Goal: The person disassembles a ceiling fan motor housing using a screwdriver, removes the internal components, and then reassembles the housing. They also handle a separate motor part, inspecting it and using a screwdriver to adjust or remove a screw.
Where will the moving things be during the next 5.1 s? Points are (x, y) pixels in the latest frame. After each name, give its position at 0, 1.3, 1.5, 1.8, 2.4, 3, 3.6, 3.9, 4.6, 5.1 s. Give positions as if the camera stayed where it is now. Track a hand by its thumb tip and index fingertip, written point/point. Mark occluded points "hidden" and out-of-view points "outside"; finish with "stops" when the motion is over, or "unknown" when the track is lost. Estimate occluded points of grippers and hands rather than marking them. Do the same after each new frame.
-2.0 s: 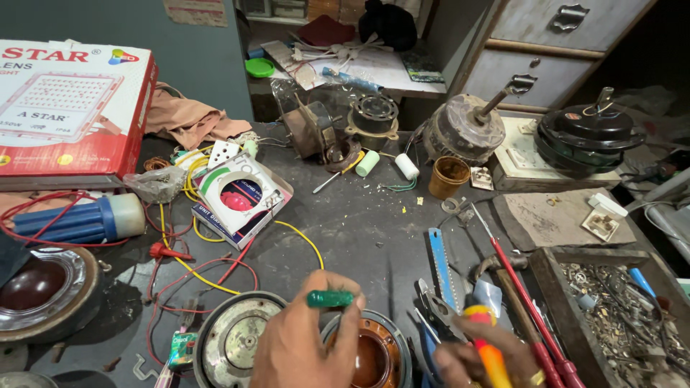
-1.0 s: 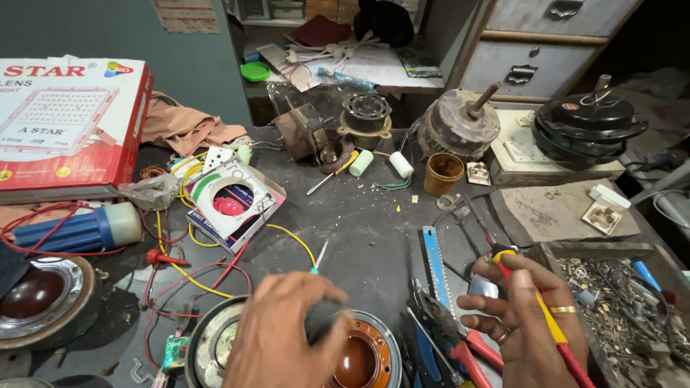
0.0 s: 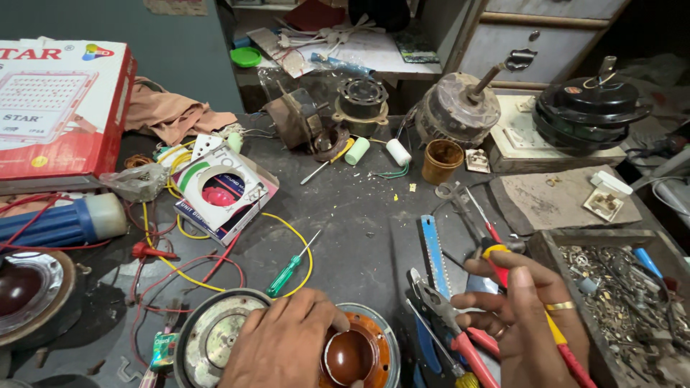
red and yellow soldering iron: (501, 265) (423, 313) (422, 311) (421, 309) (414, 301) (422, 306) (444, 293) (450, 287) (436, 297) (482, 289)
small green box: (165, 349) (165, 349) (165, 349) (165, 349) (143, 345) (238, 297) (350, 341) (370, 352) (359, 344) (339, 345)
round housing with orange ring and brown dome: (353, 355) (350, 353) (349, 352) (341, 355) (335, 347) (346, 353) (344, 365) stops
left hand: (360, 383)/(337, 325) (356, 376)/(339, 320) (352, 374)/(337, 317) (344, 366)/(329, 310) (145, 364)/(161, 313) (263, 314)/(255, 275) (370, 366)/(363, 314) (389, 380)/(378, 333) (374, 359)/(360, 342) (357, 353)/(350, 326)
right hand: (525, 276)/(500, 262) (398, 345)/(410, 299) (401, 350)/(408, 303) (415, 309)/(408, 302) (410, 303)/(403, 294) (416, 294)/(408, 298) (415, 330)/(438, 287) (412, 330)/(444, 272) (404, 346)/(424, 286) (461, 312)/(474, 283)

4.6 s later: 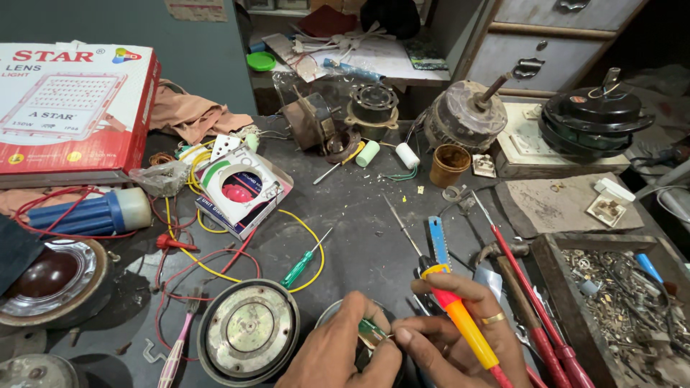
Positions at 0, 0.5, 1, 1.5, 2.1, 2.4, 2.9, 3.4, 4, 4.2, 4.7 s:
red and yellow soldering iron: (444, 290) (488, 284) (509, 293) (521, 349) (520, 368) (474, 327) (449, 340) (457, 340) (451, 341) (451, 342) (555, 382)
small green box: (372, 332) (353, 333) hidden hidden hidden hidden hidden (362, 355) (358, 346) stops
round housing with orange ring and brown dome: (360, 347) (360, 347) (370, 345) (373, 346) (376, 341) (378, 344) (376, 368) (381, 370) stops
left hand: (386, 344)/(373, 329) (371, 340)/(364, 316) (373, 347)/(372, 318) (367, 342)/(367, 320) (368, 341)/(366, 315) (367, 339)/(366, 311) (371, 355)/(362, 333) (372, 359)/(367, 332) (370, 356)/(362, 336) stops
right hand: (414, 334)/(433, 280) (467, 305)/(480, 279) (535, 307)/(512, 286) (537, 356)/(519, 329) (530, 371)/(527, 349) (457, 340)/(467, 315) (418, 366)/(440, 327) (419, 366)/(453, 330) (416, 364)/(447, 328) (417, 364)/(445, 330) (565, 381)/(559, 359)

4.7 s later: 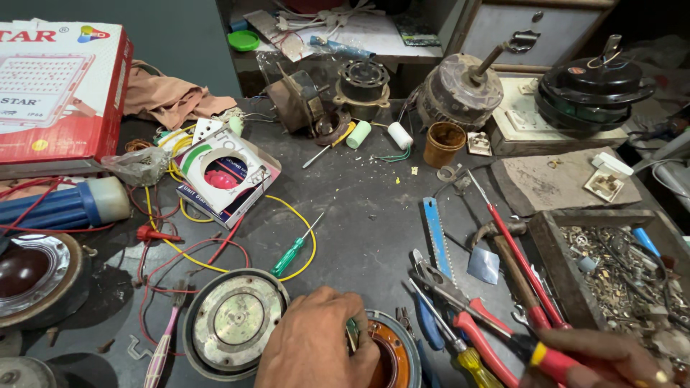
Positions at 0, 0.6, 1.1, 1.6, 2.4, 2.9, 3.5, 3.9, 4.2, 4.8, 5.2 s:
red and yellow soldering iron: (553, 362) (505, 384) (498, 385) (490, 383) (485, 381) (481, 382) (473, 382) (472, 381) (479, 382) stops
right hand: (564, 361)/(558, 340) outside/(511, 370) outside/(504, 366) outside/(490, 368) outside/(476, 365) outside/(479, 367) outside/(465, 366) outside/(466, 365) outside/(466, 365) (486, 381)/(468, 362) (485, 378)/(467, 364)

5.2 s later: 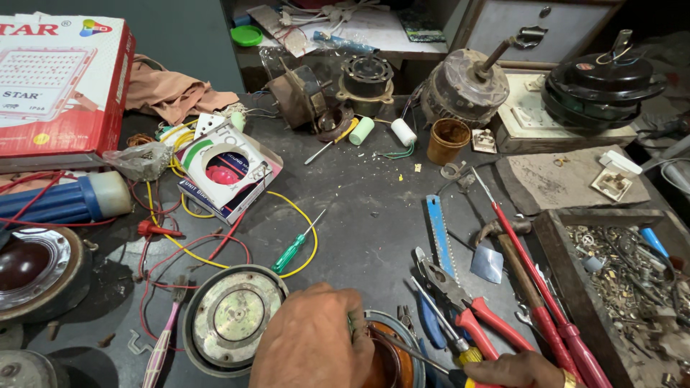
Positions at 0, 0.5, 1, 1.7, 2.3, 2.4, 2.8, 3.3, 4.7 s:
red and yellow soldering iron: (481, 385) (455, 382) (466, 382) (462, 383) (459, 383) (461, 383) (456, 383) (459, 385) (469, 386)
round housing with orange ring and brown dome: (378, 360) (378, 362) (380, 364) (380, 364) (380, 365) (381, 366) (379, 366) (376, 370) (376, 376)
left hand: (356, 337)/(352, 323) (359, 336)/(353, 322) (363, 347)/(356, 327) (360, 345)/(354, 330) (361, 342)/(355, 329) (363, 341)/(354, 331) (353, 340)/(346, 319) (347, 350)/(343, 318) (346, 356)/(344, 330)
right hand: (488, 379)/(470, 364) (480, 375)/(475, 370) (495, 378)/(490, 371) (488, 376)/(485, 373) (490, 385)/(477, 379) (488, 382)/(483, 380) (484, 373)/(493, 379) stops

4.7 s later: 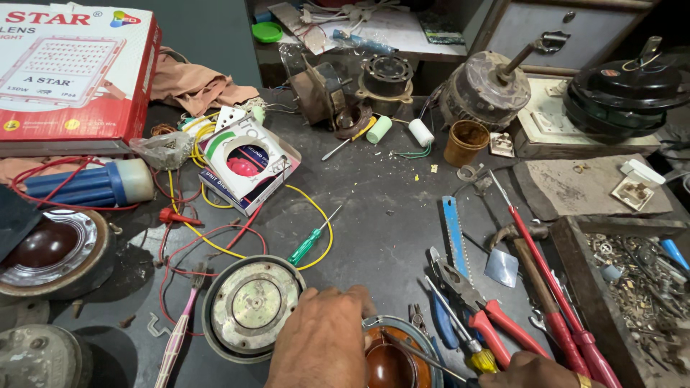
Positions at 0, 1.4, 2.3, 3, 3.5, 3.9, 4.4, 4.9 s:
red and yellow soldering iron: (474, 384) (509, 381) (486, 382) (511, 383) (541, 379) (533, 380) (586, 346) (594, 339)
right hand: (504, 384)/(499, 377) (526, 384)/(521, 364) (524, 375)/(507, 359) (525, 365)/(500, 353) (567, 364)/(532, 364) (547, 366)/(521, 360) (605, 349)/(588, 324) (613, 342)/(588, 314)

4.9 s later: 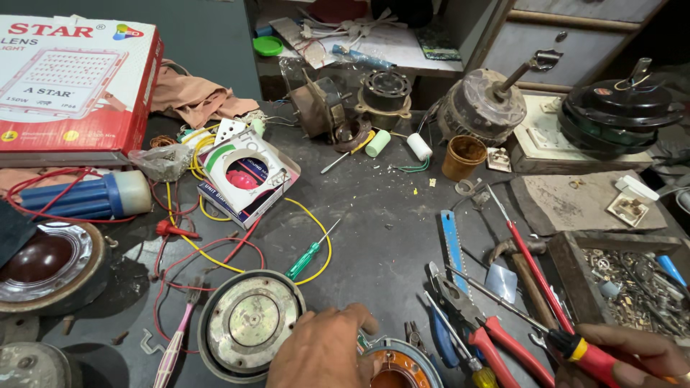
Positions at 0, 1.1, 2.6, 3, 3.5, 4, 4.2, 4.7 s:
red and yellow soldering iron: (595, 359) (597, 354) (669, 295) stops
small green box: (363, 342) (366, 355) (150, 299) (157, 312) (136, 321) stops
round housing with orange ring and brown dome: (392, 377) (396, 374) (384, 376) (385, 378) (389, 372) (428, 329) (433, 330) (360, 315)
round grey housing with silver plate: (252, 321) (252, 321) (252, 321) (252, 321) (256, 313) (317, 333) (325, 329) hidden
left hand: (373, 370)/(366, 333) (372, 376)/(368, 362) (174, 314)/(169, 280) (199, 328)/(197, 258) (276, 374)/(252, 251) outside/(310, 272) (343, 329)/(329, 252) (305, 240)/(377, 265)
right hand: (615, 362)/(589, 333) (621, 357)/(595, 328) (402, 384)/(405, 295) outside/(400, 297) outside/(396, 303) (426, 383)/(456, 264) (438, 379)/(453, 261) outside/(422, 231)

